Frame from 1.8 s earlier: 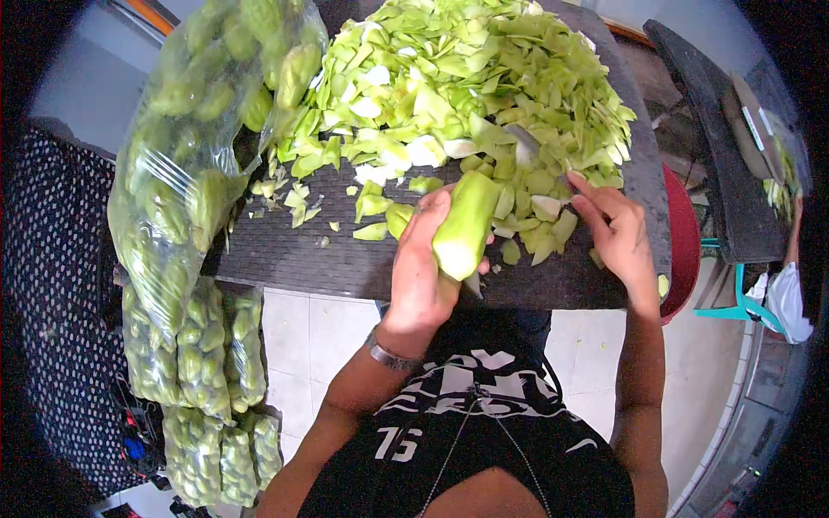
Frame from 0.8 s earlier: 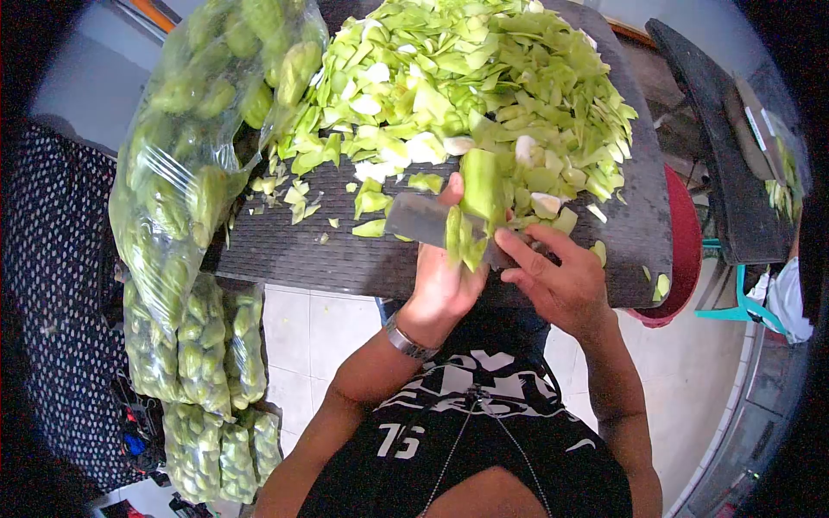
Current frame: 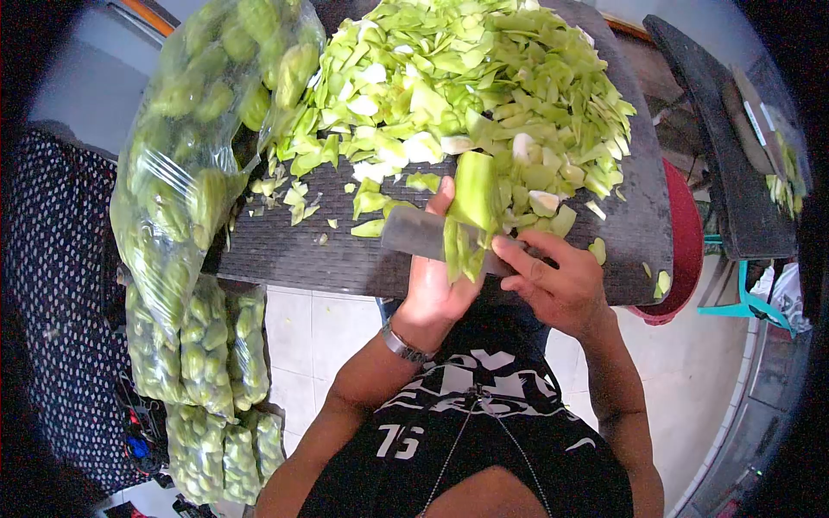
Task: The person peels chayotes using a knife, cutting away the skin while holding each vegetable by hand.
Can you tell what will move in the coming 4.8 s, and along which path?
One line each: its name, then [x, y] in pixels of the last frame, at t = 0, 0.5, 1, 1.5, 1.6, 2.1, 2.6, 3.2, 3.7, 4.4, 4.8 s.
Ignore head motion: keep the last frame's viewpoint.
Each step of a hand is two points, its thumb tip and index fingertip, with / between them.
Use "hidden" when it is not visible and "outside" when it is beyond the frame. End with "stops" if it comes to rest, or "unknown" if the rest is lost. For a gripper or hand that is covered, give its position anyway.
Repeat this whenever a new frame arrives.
kitchen knife with black handle: [469, 249] [480, 232] [570, 203] [466, 239] [465, 240] [468, 254] [497, 217] [476, 242] [582, 190] [475, 252] [476, 251]
peeled chayote: [474, 205] [483, 215] [462, 214] [468, 199] [468, 199] [475, 204] [473, 228] [480, 210] [463, 217] [480, 203] [482, 206]
left hand: [435, 188]/[481, 177] [443, 200]/[475, 181] [428, 180]/[476, 179] [430, 176]/[472, 175] [428, 177]/[468, 173] [439, 183]/[484, 180] [433, 191]/[482, 195] [449, 179]/[484, 180] [434, 176]/[478, 183] [441, 173]/[488, 181] [446, 176]/[493, 182]
right hand: [504, 288]/[499, 245] [507, 277]/[505, 228] [585, 186]/[560, 199] [499, 286]/[486, 241] [499, 286]/[486, 241] [508, 293]/[496, 251] [536, 255]/[527, 217] [514, 281]/[501, 235] [587, 204]/[578, 209] [500, 295]/[489, 252] [517, 294]/[499, 253]

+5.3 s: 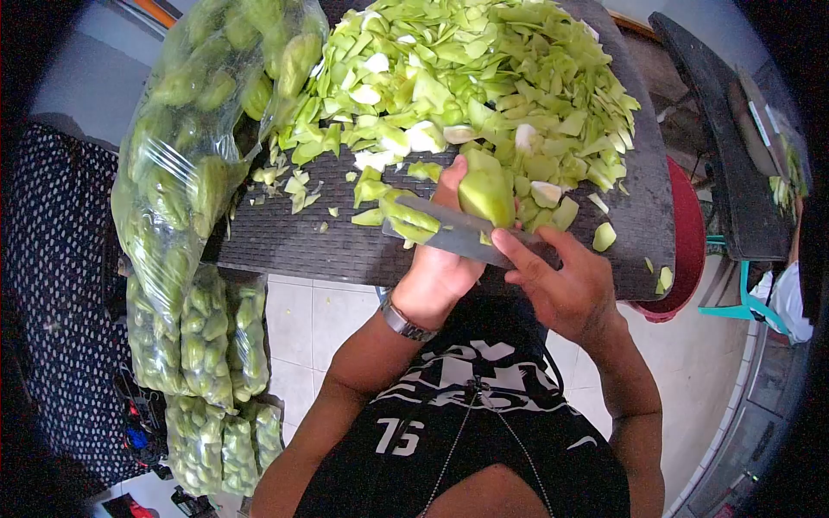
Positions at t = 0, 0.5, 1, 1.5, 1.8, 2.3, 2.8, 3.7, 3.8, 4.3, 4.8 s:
kitchen knife with black handle: [477, 238] [557, 181] [476, 235] [577, 191] [483, 221] [585, 189] [476, 244] [490, 238] [490, 240] [565, 186] [525, 225]
peeled chayote: [486, 193] [472, 201] [476, 187] [468, 201] [484, 192] [467, 203] [481, 190] [487, 191] [488, 191] [485, 207] [486, 209]
left hand: [452, 162]/[492, 167] [446, 162]/[486, 168] [437, 163]/[478, 159] [440, 163]/[475, 164] [449, 160]/[484, 159] [434, 161]/[478, 164] [452, 165]/[487, 170] [449, 175]/[481, 166] [450, 177]/[483, 165] [465, 168]/[499, 176] [446, 180]/[469, 170]
right hand: [507, 284]/[495, 236] [577, 215]/[574, 183] [504, 276]/[505, 226] [584, 203]/[574, 195] [514, 263]/[517, 212] [596, 195]/[576, 189] [500, 286]/[498, 240] [523, 278]/[520, 230] [525, 280]/[520, 231] [573, 222]/[568, 193] [553, 259]/[552, 217]

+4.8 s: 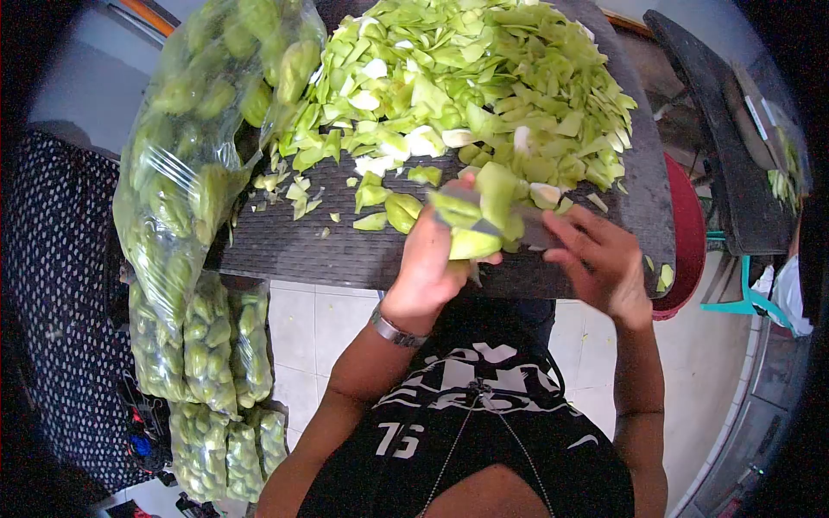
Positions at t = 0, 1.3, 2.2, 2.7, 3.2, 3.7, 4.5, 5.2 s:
kitchen knife with black handle: [525, 227] [484, 253] [558, 212] [476, 246] [578, 202] [493, 240] [485, 247] [538, 203]
peeled chayote: [486, 211] [475, 206] [466, 206] [477, 198] [481, 210] [492, 212] [480, 198] [479, 202]
left hand: [446, 183]/[468, 174] [440, 177]/[477, 177] [436, 166]/[476, 173] [447, 174]/[484, 174] [458, 170]/[497, 179] [462, 184]/[501, 191] [444, 174]/[483, 174] [456, 162]/[493, 168]
right hand: [554, 259]/[551, 218] [515, 285]/[512, 238] [569, 223]/[559, 234] [503, 283]/[501, 237] [583, 204]/[569, 195] [530, 274]/[523, 230] [505, 285]/[502, 241] [555, 246]/[552, 214]

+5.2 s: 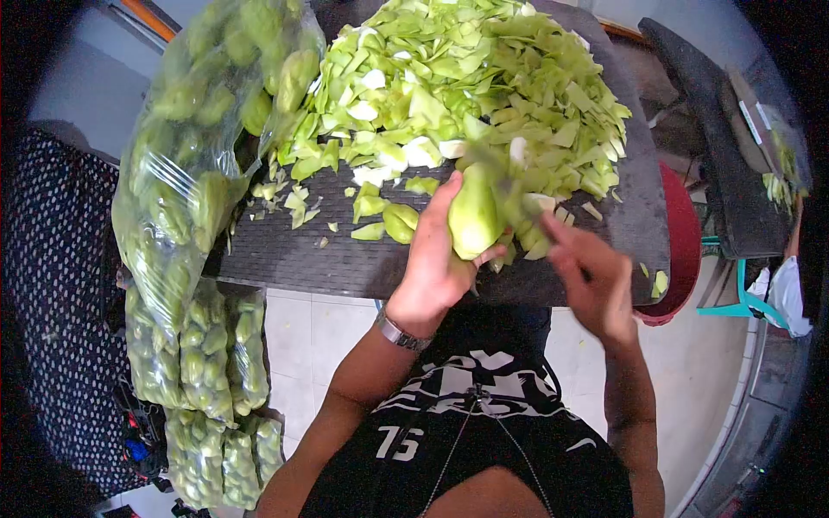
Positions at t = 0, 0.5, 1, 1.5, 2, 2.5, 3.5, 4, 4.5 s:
kitchen knife with black handle: [534, 214] [489, 256] [521, 209] [482, 227] [473, 249] [493, 227] [487, 242] [588, 196] [501, 233]
peeled chayote: [475, 212] [484, 209] [483, 239] [467, 208] [472, 201] [476, 213] [482, 214] [462, 228] [475, 231]
left hand: [453, 174]/[490, 179] [446, 186]/[490, 187] [447, 199]/[483, 202] [428, 187]/[452, 171] [436, 223]/[457, 172] [445, 192]/[467, 180] [448, 187]/[481, 191] [441, 188]/[483, 195] [437, 205]/[465, 197]
right hand: [551, 255]/[547, 224] [520, 291]/[508, 249] [539, 247]/[539, 204] [519, 268]/[509, 226] [502, 289]/[494, 243] [529, 259]/[530, 219] [520, 280]/[519, 233] [585, 207]/[583, 188] [529, 266]/[525, 224]

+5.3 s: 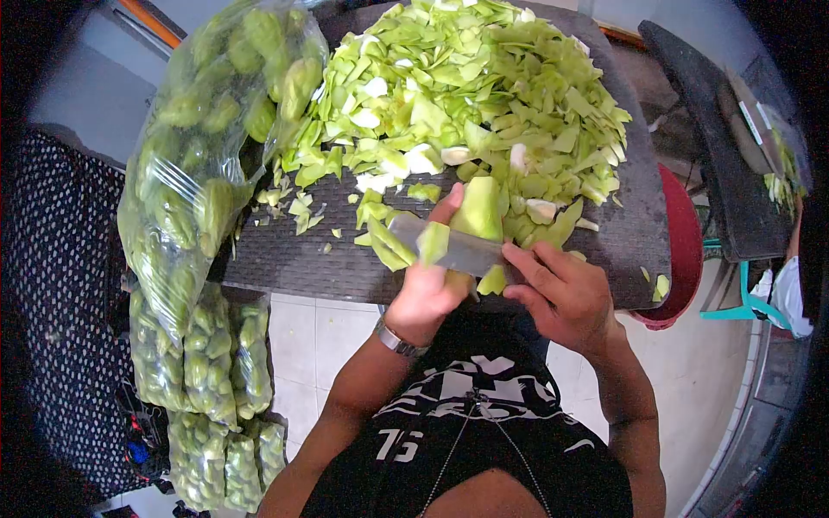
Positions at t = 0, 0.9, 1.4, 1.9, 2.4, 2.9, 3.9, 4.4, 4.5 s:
kitchen knife with black handle: [479, 256] [552, 217] [547, 232] [533, 223] [496, 252] [507, 227] [480, 252] stops
peeled chayote: [478, 218] [512, 302] [456, 250] [415, 197] [455, 191] [470, 206] [482, 208] [483, 212] [482, 214]
left hand: [446, 195]/[481, 193] [527, 332]/[540, 225] [473, 269]/[447, 173] [389, 175]/[416, 162] [422, 156]/[455, 162] [450, 169]/[489, 166] [457, 171]/[484, 163] stops
right hand: [514, 296]/[511, 249] [560, 240]/[583, 182] [561, 261]/[588, 182] [541, 248]/[545, 208] [504, 281]/[516, 205] [503, 270]/[517, 216] [491, 281]/[516, 192] stops

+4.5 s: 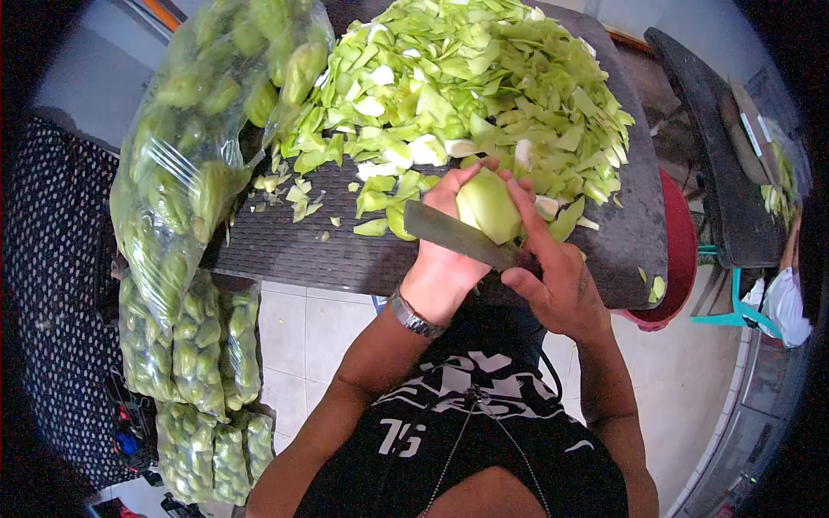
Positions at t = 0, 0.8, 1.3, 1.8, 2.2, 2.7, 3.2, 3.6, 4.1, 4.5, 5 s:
kitchen knife with black handle: [486, 250] [479, 235] [476, 252] [474, 233] [489, 228] [463, 226] [481, 187] [517, 204] [562, 176] [601, 161] [474, 249]
peeled chayote: [488, 207] [492, 213] [480, 222] [488, 217] [496, 216] [475, 211] [488, 204] [484, 219] [443, 202] [428, 207] [445, 193]
cut chayote half: hidden hidden hidden hidden hidden hidden hidden hidden [530, 151] [484, 162] [484, 162]
left hand: [468, 164]/[494, 160] [467, 164]/[498, 160] [466, 159]/[493, 170] [457, 155]/[474, 168] [431, 154]/[467, 166] [442, 152]/[477, 169] [397, 173]/[485, 146] [491, 198]/[498, 197] [434, 176]/[459, 173] [402, 176]/[434, 177] [393, 157]/[448, 164]
right hand: [497, 277]/[520, 184] [499, 273]/[529, 171] [503, 277]/[531, 225] [494, 262]/[520, 237] [508, 253]/[513, 226] [504, 251]/[519, 222] [520, 232]/[533, 210] [526, 227]/[560, 189] [566, 190]/[596, 175] [606, 185]/[631, 173] [482, 287]/[507, 223]

